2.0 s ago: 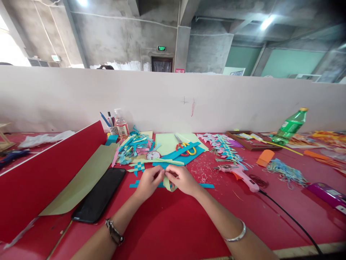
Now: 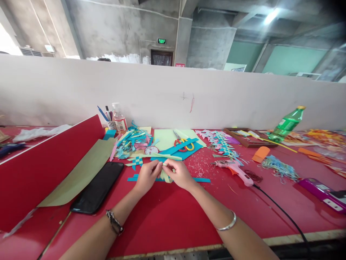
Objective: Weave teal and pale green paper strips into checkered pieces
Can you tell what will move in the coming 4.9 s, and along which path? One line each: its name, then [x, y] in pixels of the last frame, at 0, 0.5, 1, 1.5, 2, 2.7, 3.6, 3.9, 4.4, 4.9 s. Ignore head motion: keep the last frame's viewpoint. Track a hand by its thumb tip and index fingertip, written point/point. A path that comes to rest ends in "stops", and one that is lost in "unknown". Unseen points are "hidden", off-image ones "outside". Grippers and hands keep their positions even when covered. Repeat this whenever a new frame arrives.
pale green paper strip: [165, 176] [168, 168] [167, 167] [170, 164] [172, 166] [172, 162] [171, 161] [170, 161] [169, 159] [166, 156]
left hand: [162, 163]/[158, 175] [140, 146]/[142, 157] [142, 137]/[139, 132] [171, 169]/[166, 174] [169, 167]/[171, 170] [167, 167]/[170, 174] [164, 166]/[168, 173] [164, 166]/[167, 173] [160, 162]/[160, 170] [154, 158]/[154, 163]
right hand: [163, 167]/[166, 173] [168, 160]/[168, 165] [167, 159]/[167, 164] [175, 153]/[175, 160] [179, 151]/[179, 160] [177, 152]/[173, 156] [176, 153]/[176, 157] [178, 152]/[178, 157] [180, 151]/[181, 157] [183, 149]/[182, 155]

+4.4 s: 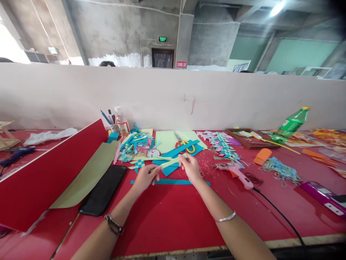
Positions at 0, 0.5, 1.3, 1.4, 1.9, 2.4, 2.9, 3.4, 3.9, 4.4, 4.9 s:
pale green paper strip: [170, 163] [167, 160] [161, 166] [162, 169] [166, 167] [167, 167] [169, 163] [171, 161] [169, 165] [171, 162] [171, 162]
left hand: [161, 167]/[161, 174] [156, 162]/[156, 167] [149, 159]/[151, 157] [154, 163]/[156, 161] [164, 171]/[162, 179] [164, 170]/[163, 179] [164, 170]/[164, 177] [163, 169]/[163, 177] [164, 170]/[163, 178] [162, 167]/[163, 174] [160, 167]/[160, 177]
right hand: [180, 155]/[182, 161] [184, 153]/[183, 159] [177, 157]/[177, 162] [172, 161]/[172, 165] [168, 166]/[167, 167] [170, 163]/[171, 168] [176, 157]/[175, 161] [175, 160]/[169, 156] [172, 161]/[171, 169] [177, 157]/[174, 162] [177, 157]/[175, 163]

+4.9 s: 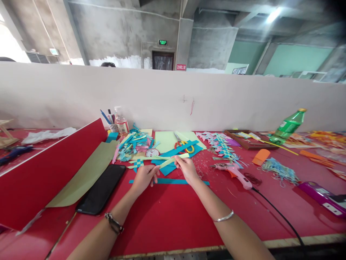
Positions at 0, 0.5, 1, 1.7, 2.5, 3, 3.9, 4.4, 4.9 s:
pale green paper strip: [170, 161] [169, 162] [169, 164] [170, 162] [168, 170] [169, 165] [165, 165] [168, 167] [164, 166]
wide teal paper strip: [180, 148] [180, 148] [180, 148] [180, 148] [180, 148] [180, 148] [180, 148] [180, 148] [185, 156]
left hand: [159, 166]/[159, 176] [163, 169]/[163, 170] [162, 167]/[162, 175] [159, 165]/[162, 170] [166, 173]/[163, 183] [167, 172]/[167, 178] [165, 170]/[165, 175] [165, 171]/[165, 178] [163, 169]/[164, 176]
right hand: [176, 156]/[174, 162] [174, 158]/[171, 163] [171, 162]/[169, 162] [173, 160]/[172, 160] [172, 162]/[169, 162] [168, 164]/[165, 168] [185, 151]/[185, 151] [182, 147]/[184, 146] [192, 145]/[199, 150]

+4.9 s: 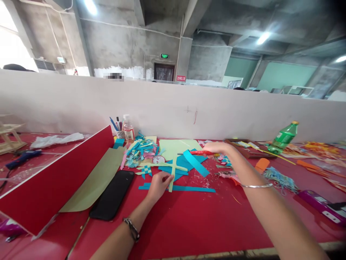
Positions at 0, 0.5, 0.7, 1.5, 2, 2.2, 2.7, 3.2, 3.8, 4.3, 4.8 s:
pale green paper strip: [174, 172] [171, 173] [170, 172] [169, 168] [165, 154] [163, 145] [168, 132] [169, 130] [167, 129] [164, 133] [163, 133]
red and yellow scissors: [198, 152] [196, 151] [192, 143] [200, 158] [189, 172] [189, 172] [187, 172] stops
wide teal paper strip: [195, 162] [181, 164] [192, 155] stops
left hand: [173, 175]/[173, 182] [171, 174]/[171, 179] [171, 174]/[171, 179] [171, 172]/[170, 177] [166, 159]/[166, 165] [166, 151]/[166, 156] [173, 141]/[173, 148] [175, 141]/[175, 146] [173, 141]/[173, 147] [170, 144]/[171, 150] [171, 144]/[172, 150]
right hand: [199, 153]/[205, 157] [200, 153]/[201, 150] [200, 145]/[198, 144] [193, 158]/[196, 161] [184, 170]/[180, 174] [181, 174]/[181, 172] [181, 177]/[183, 176] [180, 178]/[182, 176] [180, 177]/[183, 173] [180, 175]/[183, 174] [181, 175]/[183, 176]

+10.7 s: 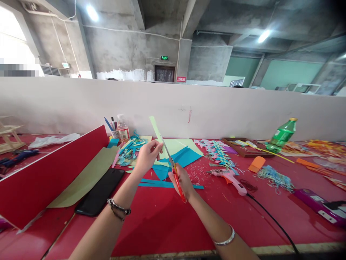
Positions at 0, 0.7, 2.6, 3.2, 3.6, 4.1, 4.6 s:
pale green paper strip: [157, 131] [159, 133] [156, 161] [156, 164] [161, 161] [169, 162] [176, 170]
red and yellow scissors: [174, 169] [174, 169] [187, 160] [194, 151] [189, 152] stops
left hand: [163, 144]/[161, 152] [165, 145]/[163, 153] [160, 169]/[160, 172] [158, 169]/[159, 168] [160, 169]/[162, 175] [163, 172]/[164, 178] [165, 174]/[165, 180]
right hand: [170, 173]/[172, 174] [170, 171]/[172, 174] [182, 161]/[184, 162] [197, 155]/[197, 153] [191, 156]/[192, 154] [165, 167]/[163, 164] [175, 166]/[173, 168]

